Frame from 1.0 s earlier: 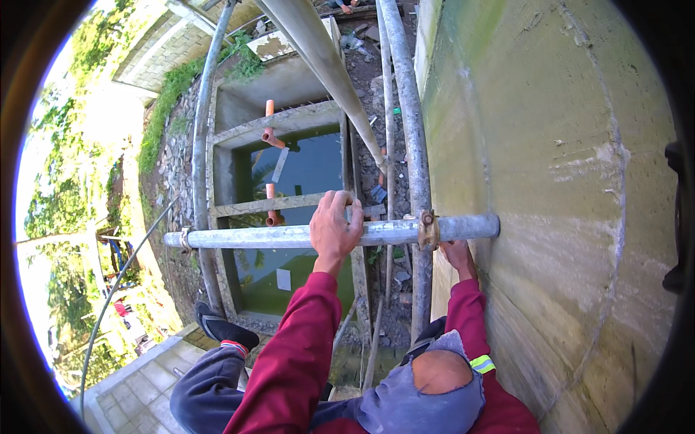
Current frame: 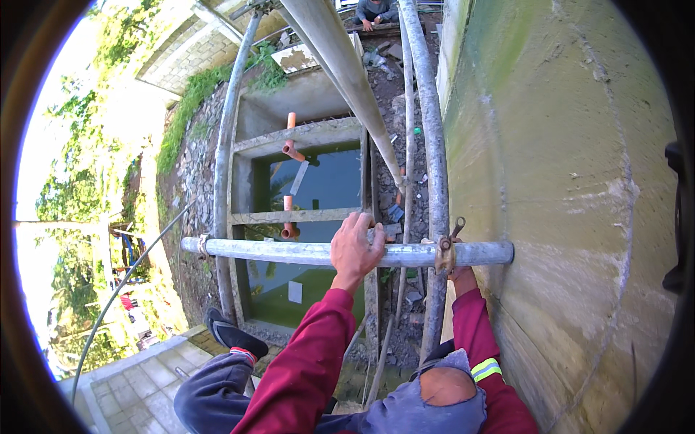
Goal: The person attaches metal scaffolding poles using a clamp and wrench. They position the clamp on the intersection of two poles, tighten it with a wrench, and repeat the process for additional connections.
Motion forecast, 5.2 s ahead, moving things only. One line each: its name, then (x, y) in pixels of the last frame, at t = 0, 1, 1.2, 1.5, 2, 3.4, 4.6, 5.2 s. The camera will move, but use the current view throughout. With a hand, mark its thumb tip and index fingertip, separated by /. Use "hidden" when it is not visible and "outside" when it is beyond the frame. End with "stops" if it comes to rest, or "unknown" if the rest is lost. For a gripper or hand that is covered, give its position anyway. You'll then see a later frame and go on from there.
metal ratchet wrench: (456, 231) (429, 271) (429, 265) (428, 256) (426, 242) (421, 239) hidden (425, 275)
left hand: (383, 226)/(376, 225) (428, 276)/(424, 269) (414, 268)/(414, 258) (409, 260)/(413, 249) (407, 255)/(410, 245) (411, 252)/(412, 248) (408, 256)/(396, 254) (419, 281)/(413, 283)
right hand: (457, 236)/(451, 241) (451, 253)/(438, 251) (463, 248)/(449, 241) (473, 247)/(459, 238) (473, 248)/(463, 239) (473, 244)/(465, 236) (469, 242)/(465, 235) (473, 242)/(459, 235)

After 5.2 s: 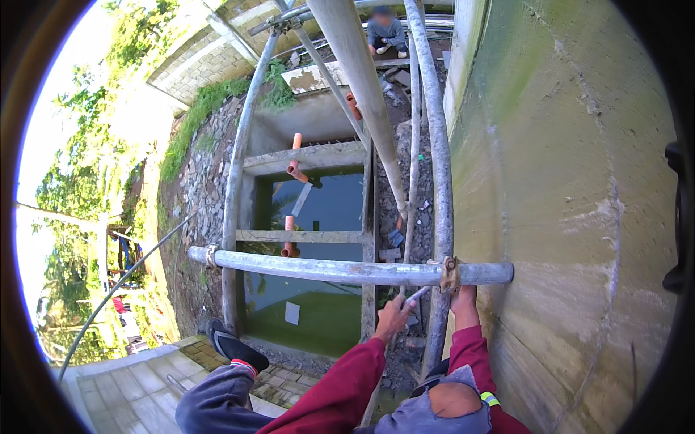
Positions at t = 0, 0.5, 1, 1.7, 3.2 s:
metal ratchet wrench: (415, 296) (408, 295) (421, 321) (407, 256) (415, 300)
left hand: (409, 302)/(404, 304) (402, 304)/(396, 307) (424, 314)/(430, 319) (394, 255)/(383, 251) (411, 306)/(405, 314)

